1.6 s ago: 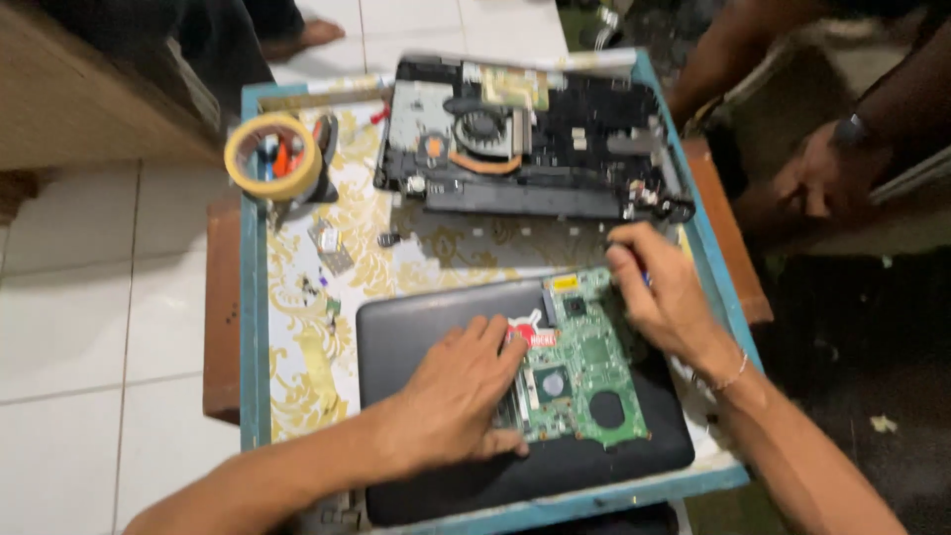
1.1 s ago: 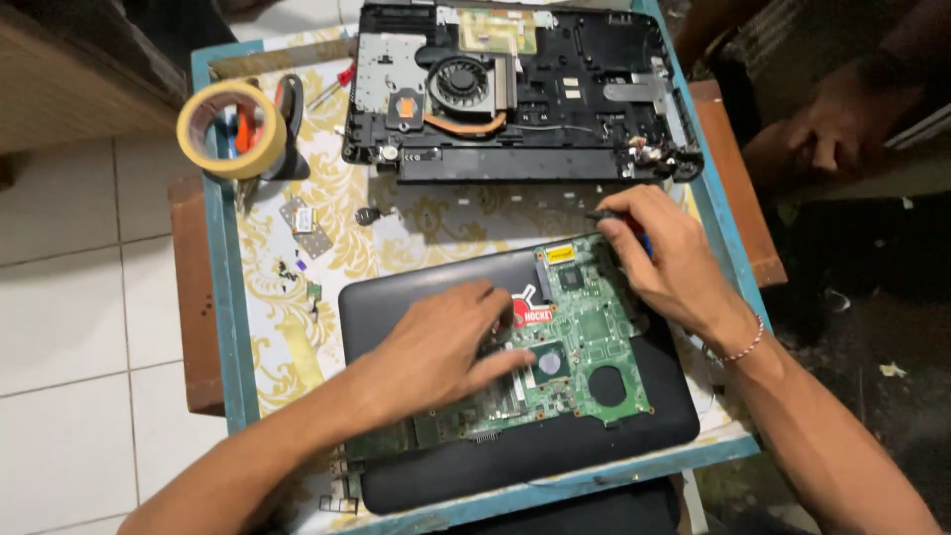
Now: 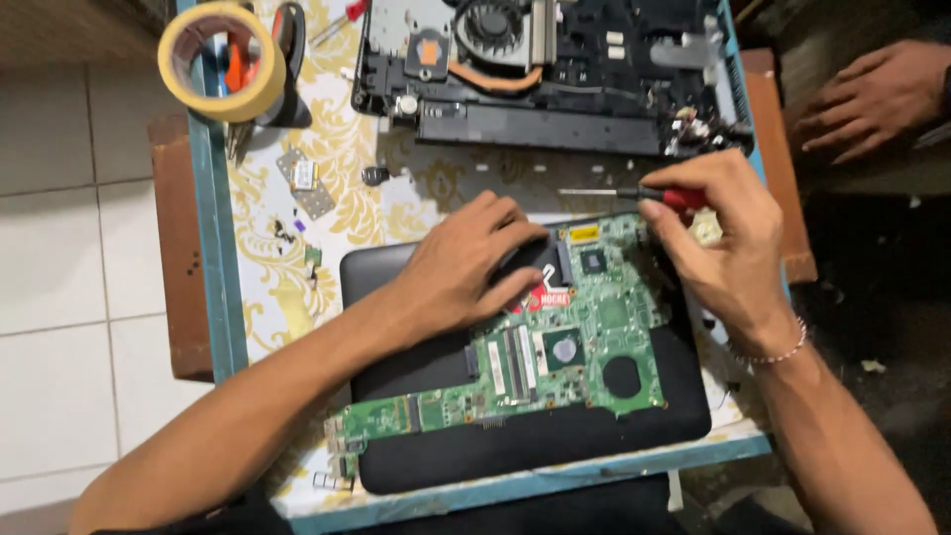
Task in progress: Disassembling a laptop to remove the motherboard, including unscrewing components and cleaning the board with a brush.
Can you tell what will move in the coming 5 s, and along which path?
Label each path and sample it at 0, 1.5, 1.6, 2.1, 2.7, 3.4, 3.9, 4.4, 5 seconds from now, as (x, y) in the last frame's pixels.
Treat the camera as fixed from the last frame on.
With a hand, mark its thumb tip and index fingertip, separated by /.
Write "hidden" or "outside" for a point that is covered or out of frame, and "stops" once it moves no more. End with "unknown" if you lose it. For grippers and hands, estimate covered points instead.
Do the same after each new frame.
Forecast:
red-handled screwdriver with black neck: (648, 195) (645, 237) (643, 239) (643, 241) (639, 257) (617, 257) (600, 257) (595, 258) (600, 267)
left hand: (539, 279)/(538, 242) (565, 289)/(561, 243) (564, 288)/(562, 242) (567, 289)/(560, 243) (563, 285)/(558, 241) stops
right hand: (645, 201)/(650, 178) (648, 229)/(669, 199) (648, 229)/(669, 199) (657, 232)/(672, 211) (646, 243)/(662, 237) (583, 277)/(631, 269) (578, 280)/(594, 243) (589, 289)/(580, 239) (586, 278)/(571, 230)

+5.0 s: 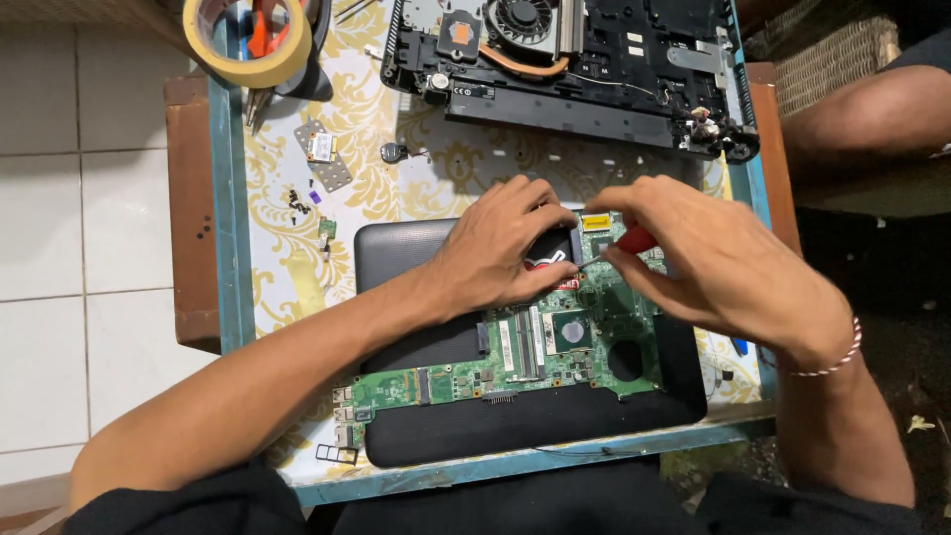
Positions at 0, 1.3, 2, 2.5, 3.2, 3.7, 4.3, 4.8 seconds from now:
red-handled screwdriver with black neck: (624, 247) (634, 244) (639, 244) (644, 236) (700, 185) (689, 189) (675, 185) (691, 180)
left hand: (579, 267)/(570, 222) (584, 265)/(579, 254) (587, 264)/(573, 252) (591, 260)/(574, 243) (374, 157)/(379, 144) (271, 195)/(287, 194) (285, 144)/(226, 137) (542, 231)/(543, 214)
right hand: (609, 257)/(599, 210) (605, 252)/(604, 221) (615, 246)/(600, 218) (620, 234)/(610, 210) (730, 156)/(759, 127) (678, 171)/(696, 141) (661, 171)/(674, 151) (686, 172)/(671, 170)

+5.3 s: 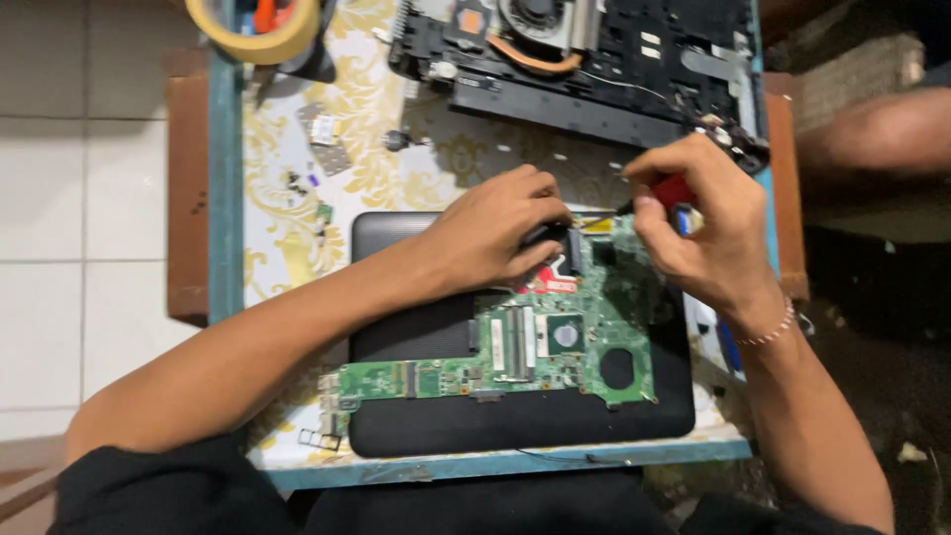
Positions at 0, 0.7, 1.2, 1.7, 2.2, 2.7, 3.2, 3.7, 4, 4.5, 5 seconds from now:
red-handled screwdriver with black neck: (651, 198) (666, 195) (664, 194) (671, 195) (687, 200) (668, 201) (662, 198) (665, 197) (667, 196) (673, 193) (678, 195)
left hand: (559, 247)/(561, 224) (295, 174)/(292, 169) (332, 167)/(319, 171) (342, 119)/(326, 125) (539, 235)/(525, 216) (303, 172)/(315, 142) (309, 200)/(308, 172) (287, 186)/(298, 178) (284, 187)/(297, 169) (296, 180)/(296, 167) (297, 183)/(299, 164)
right hand: (651, 191)/(635, 177) (659, 183)/(647, 167) (656, 183)/(645, 169) (667, 180)/(655, 169) (679, 188)/(665, 171) (663, 185)/(651, 173) (655, 187)/(644, 173) (660, 186)/(647, 173) (664, 184)/(649, 170) (659, 184)/(646, 166) (665, 186)/(653, 170)

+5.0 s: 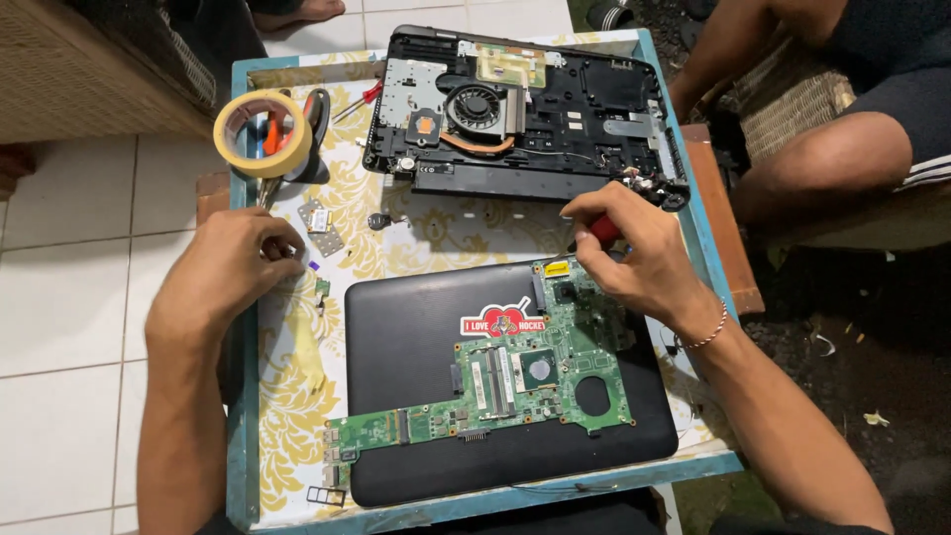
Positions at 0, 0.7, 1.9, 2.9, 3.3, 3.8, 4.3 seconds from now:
red-handled screwdriver with black neck: (594, 233) (598, 231) (575, 255) (551, 245) (532, 252) (545, 238) (539, 241)
left hand: (297, 267)/(298, 252) (370, 282)/(365, 264) (524, 309)/(525, 273) (530, 312)/(517, 277) stops
right hand: (583, 228)/(570, 217) (588, 223)/(574, 216) (567, 244)/(554, 229) (526, 246)/(559, 232) (533, 270)/(535, 249) (528, 248)/(541, 228) (537, 260)/(523, 230)

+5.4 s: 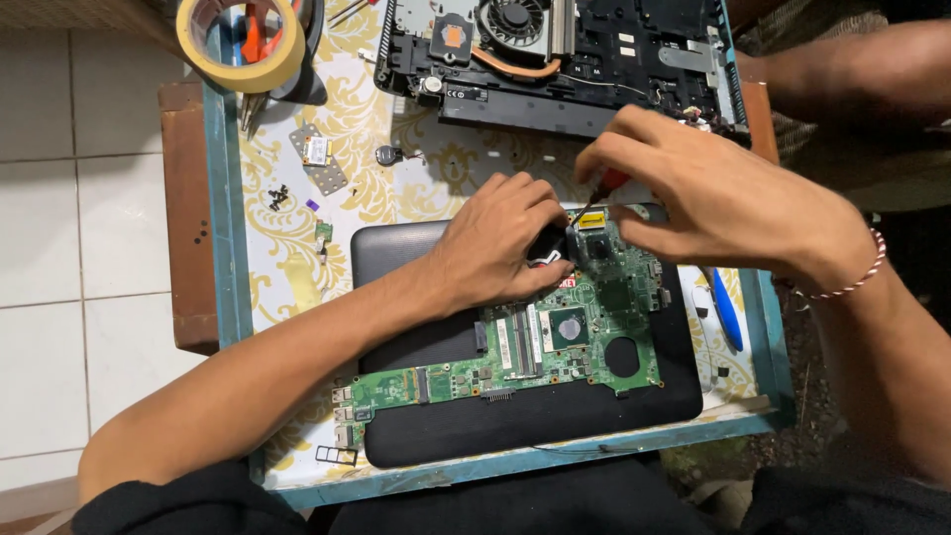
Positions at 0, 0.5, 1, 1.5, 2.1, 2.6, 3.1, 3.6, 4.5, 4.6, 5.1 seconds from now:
red-handled screwdriver with black neck: (605, 187) (629, 185) (654, 177) (702, 163) (617, 191) (624, 189) (617, 273) (535, 341) hidden hidden hidden
left hand: (571, 268)/(555, 223) (572, 268)/(555, 225) (576, 256)/(565, 219) (412, 201)/(403, 194) (345, 201)/(354, 197) (354, 190)/(362, 174) (454, 351)/(438, 300) (469, 340)/(462, 319) (458, 322)/(455, 326) (462, 322)/(458, 322) (454, 321)/(455, 316)
right hand: (616, 219)/(591, 177) (597, 203)/(605, 161) (644, 197)/(638, 151) (685, 165)/(704, 125) (607, 197)/(609, 165) (611, 192)/(617, 163) (608, 292)/(615, 250) (537, 359)/(532, 334) (513, 400)/(479, 396) (481, 402)/(477, 385) (561, 367)/(470, 366)

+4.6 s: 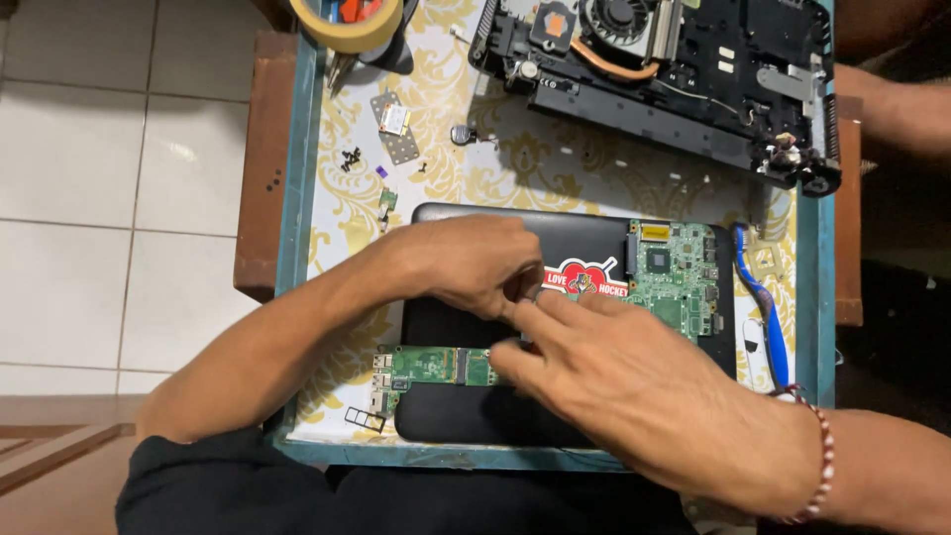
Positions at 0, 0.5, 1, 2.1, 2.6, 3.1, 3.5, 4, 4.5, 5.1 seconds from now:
red-handled screwdriver with black neck: hidden hidden hidden hidden (591, 306) (748, 226) (682, 218) (683, 222) (601, 299) (572, 309)
left hand: (511, 307)/(506, 306) (504, 305)/(504, 300) (503, 302)/(503, 303) (504, 304)/(502, 310) (515, 315)/(518, 297) (529, 211)/(532, 208) (415, 167)/(426, 170) (442, 146)/(441, 144) (514, 299)/(513, 298) (513, 306)/(514, 313)
right hand: (526, 387)/(525, 369) (614, 367)/(525, 349) (609, 363)/(543, 341) (588, 363)/(548, 341) (616, 324)/(598, 297) (733, 241)/(747, 198) (683, 226)/(684, 203) (683, 228)/(690, 208) (601, 308)/(604, 282) (577, 321)/(556, 307)

